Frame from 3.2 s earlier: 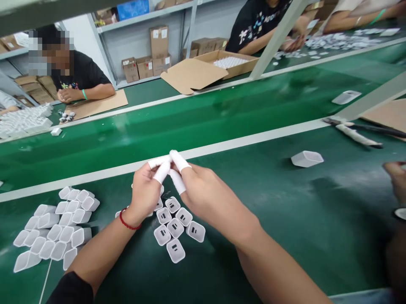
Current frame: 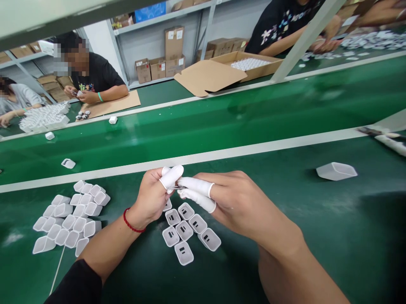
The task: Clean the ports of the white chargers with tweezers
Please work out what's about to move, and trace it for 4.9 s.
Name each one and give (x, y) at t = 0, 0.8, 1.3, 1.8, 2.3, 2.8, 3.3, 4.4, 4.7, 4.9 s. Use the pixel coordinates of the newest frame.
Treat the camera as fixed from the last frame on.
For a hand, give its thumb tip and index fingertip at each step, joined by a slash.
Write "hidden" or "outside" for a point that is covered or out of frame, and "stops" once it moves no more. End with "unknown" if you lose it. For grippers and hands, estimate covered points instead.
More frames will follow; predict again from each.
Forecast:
black tweezers: (189, 190) (188, 191) (189, 191) (190, 192) (189, 192) (191, 193) (191, 196) (240, 172) (238, 169) (219, 187)
white charger inner module: (168, 176) (169, 177) (170, 179) (172, 181) (171, 181) (173, 181) (175, 186) (142, 169) (145, 183) (146, 187)
left hand: (188, 172)/(171, 189) (191, 174)/(169, 193) (191, 176)/(169, 196) (198, 178)/(175, 197) (196, 178)/(171, 196) (196, 178)/(169, 199) (199, 186)/(171, 201) (147, 169)/(144, 163) (141, 182)/(143, 181) (141, 193)/(144, 191)

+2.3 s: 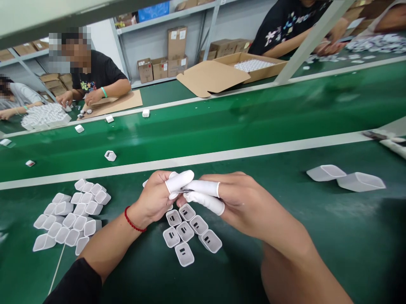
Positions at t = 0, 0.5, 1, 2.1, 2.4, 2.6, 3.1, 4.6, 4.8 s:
black tweezers: (192, 193) (193, 194) (194, 197) (245, 175) (243, 171) (223, 188) (224, 196) (217, 171) (247, 172)
white charger inner module: (174, 182) (175, 182) (177, 187) (143, 168) (146, 183) (147, 187) (150, 190) (195, 164) (215, 164)
left hand: (199, 179)/(173, 197) (199, 179)/(171, 199) (202, 187)/(173, 202) (148, 169)/(145, 162) (142, 182)/(144, 180) (142, 192)/(145, 191) (141, 199)/(148, 195) (198, 179)/(211, 149) (186, 179)/(192, 149)
right hand: (195, 195)/(188, 201) (195, 194)/(193, 205) (193, 205)/(198, 210) (257, 177)/(222, 172) (247, 181)/(226, 143) (226, 183)/(206, 160) (207, 194)/(200, 187) (202, 173)/(196, 156) (216, 167)/(210, 151)

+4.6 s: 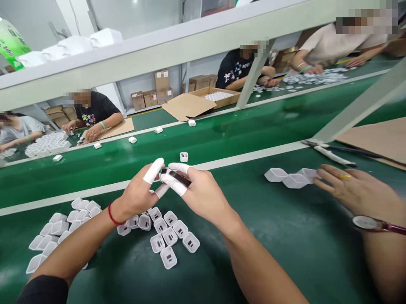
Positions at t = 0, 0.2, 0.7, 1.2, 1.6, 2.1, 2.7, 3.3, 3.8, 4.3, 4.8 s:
black tweezers: (178, 177) (192, 175) (202, 171) (205, 172) (186, 196) (181, 197) (180, 198) (175, 193) (191, 183) (210, 172) (193, 192)
white charger inner module: (162, 172) (174, 171) (177, 169) (171, 175) (156, 188) (152, 186) (152, 187) (156, 186) (156, 188) (151, 177) (150, 178)
white charger shell: hidden hidden (152, 197) (157, 183) (156, 189) (154, 186) (155, 187) (158, 187) (160, 189) (153, 178) (151, 179)
left hand: (166, 183)/(166, 161) (161, 185)/(160, 162) (144, 201)/(149, 198) (158, 193)/(156, 178) (156, 197)/(153, 178) (155, 194)/(153, 175) (155, 193)/(153, 175) (157, 195)/(156, 178) (161, 198)/(156, 179) (156, 183)/(153, 169) (150, 177)/(150, 166)
right hand: (168, 178)/(166, 168) (172, 173)/(172, 164) (172, 173)/(175, 160) (171, 179)/(171, 162) (163, 196)/(155, 178) (163, 193)/(149, 179) (163, 195)/(150, 178) (160, 194)/(152, 177) (149, 189)/(148, 182) (202, 152)/(184, 163) (173, 191)/(165, 180)

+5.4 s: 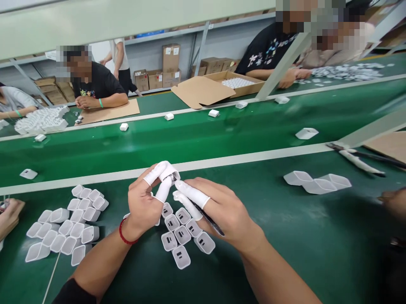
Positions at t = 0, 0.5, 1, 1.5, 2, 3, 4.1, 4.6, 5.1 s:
black tweezers: (202, 211) (263, 222) (201, 217) (297, 223) outside (303, 206) (249, 232) (238, 232) (242, 232)
white charger inner module: (171, 176) (163, 169) (170, 172) (165, 166) hidden hidden hidden hidden hidden
white charger shell: (169, 174) (163, 168) (169, 171) (165, 166) (174, 167) (174, 168) (170, 174) stops
left hand: (169, 181)/(168, 164) (163, 170)/(158, 157) (171, 178)/(164, 164) (161, 162)/(160, 158) (168, 162)/(177, 166) (163, 164)/(179, 164) (162, 166)/(173, 175) stops
right hand: (191, 200)/(177, 192) (217, 198)/(211, 189) (196, 204)/(184, 202) (241, 194)/(238, 183) (326, 188)/(314, 174) (258, 193)/(247, 187) (217, 220)/(205, 207) (223, 222)/(198, 203) (226, 223)/(199, 206)

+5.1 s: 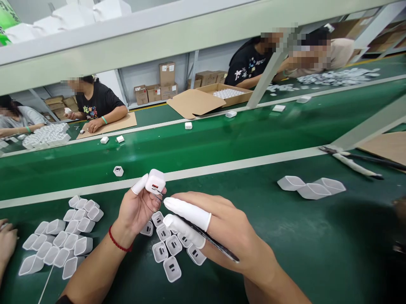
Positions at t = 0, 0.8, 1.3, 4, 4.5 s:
black tweezers: (198, 230) (197, 226) (209, 235) (178, 187) (175, 183)
white charger shell: (197, 254) (197, 254) (197, 254) hidden (182, 258)
right hand: (188, 223)/(165, 208) (190, 215)/(169, 206) (188, 226)/(174, 213) (171, 188)/(180, 194) (172, 184)/(176, 185)

